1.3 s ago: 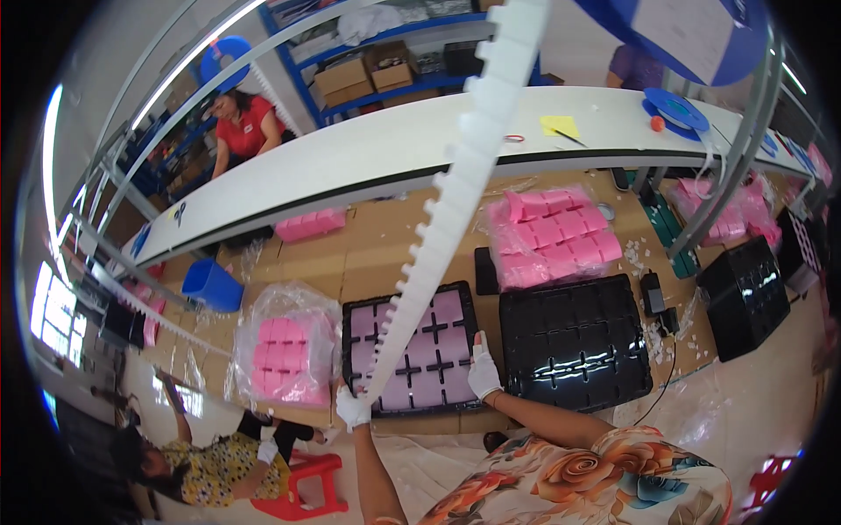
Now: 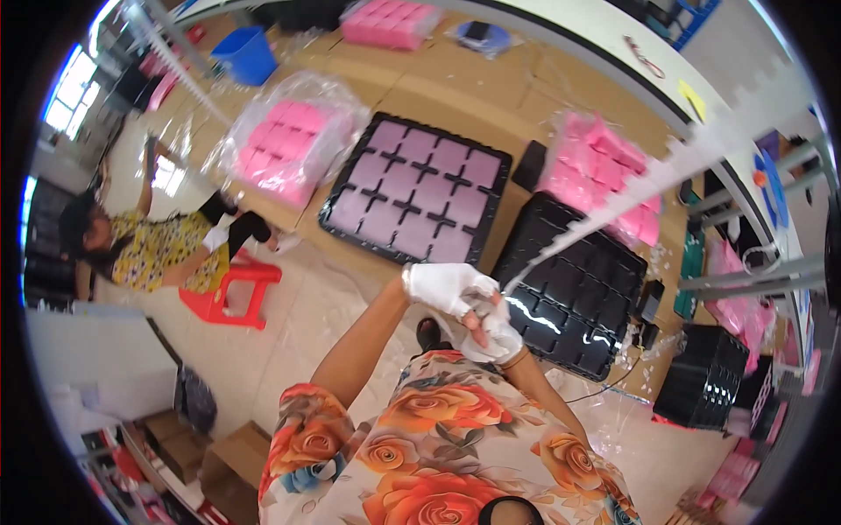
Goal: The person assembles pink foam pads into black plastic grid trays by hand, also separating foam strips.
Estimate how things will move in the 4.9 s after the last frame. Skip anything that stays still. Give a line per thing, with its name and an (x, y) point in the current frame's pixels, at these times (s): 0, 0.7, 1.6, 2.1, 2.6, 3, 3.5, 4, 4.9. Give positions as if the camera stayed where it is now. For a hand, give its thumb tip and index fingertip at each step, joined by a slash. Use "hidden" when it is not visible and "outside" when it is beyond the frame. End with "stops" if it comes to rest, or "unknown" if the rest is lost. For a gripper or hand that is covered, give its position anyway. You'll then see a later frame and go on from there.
long white notched strip: (631, 194) (619, 188) (657, 296) (662, 211) (656, 182) (660, 182) (695, 270) (623, 142) (576, 134)
left hand: (476, 330)/(496, 317) (479, 275)/(471, 273) (478, 316)/(471, 317) (478, 297)/(475, 293) (476, 299)/(474, 295) (473, 295)/(473, 289) (471, 290)/(473, 283) (487, 278)/(483, 270) (502, 287)/(500, 285)
right hand: (485, 318)/(475, 309) (487, 284)/(492, 280) (553, 225)/(554, 225) (552, 225)/(551, 225) (545, 229)/(549, 230) (549, 224)/(552, 226) (549, 232)/(549, 232) (521, 292)/(524, 289) (509, 288)/(516, 286)

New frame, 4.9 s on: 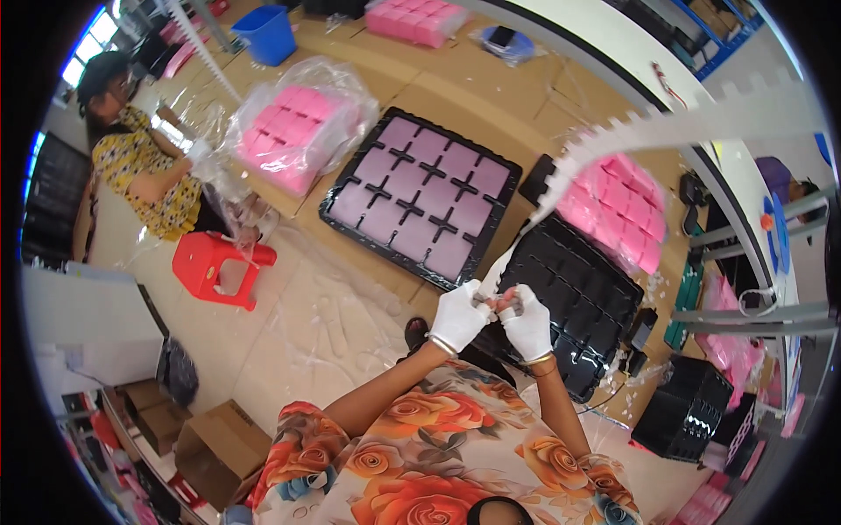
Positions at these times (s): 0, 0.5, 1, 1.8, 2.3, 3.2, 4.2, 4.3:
long white notched strip: (585, 151) (607, 160) (612, 273) (630, 203) (618, 213) (502, 166) (293, 220) (294, 219)
left hand: (493, 299)/(492, 296) (488, 295)/(486, 293) (456, 316)/(451, 311) (468, 312)/(464, 307) (469, 308)/(467, 302) (487, 319)/(484, 317) (457, 310)/(453, 306) (459, 311)/(455, 306)
right hand: (500, 301)/(508, 299) (497, 304)/(503, 305) (512, 321)/(510, 319) (507, 325)/(507, 326) (512, 329)/(511, 327) (501, 327)/(510, 318) (578, 372)/(577, 375) (578, 371)/(577, 373)

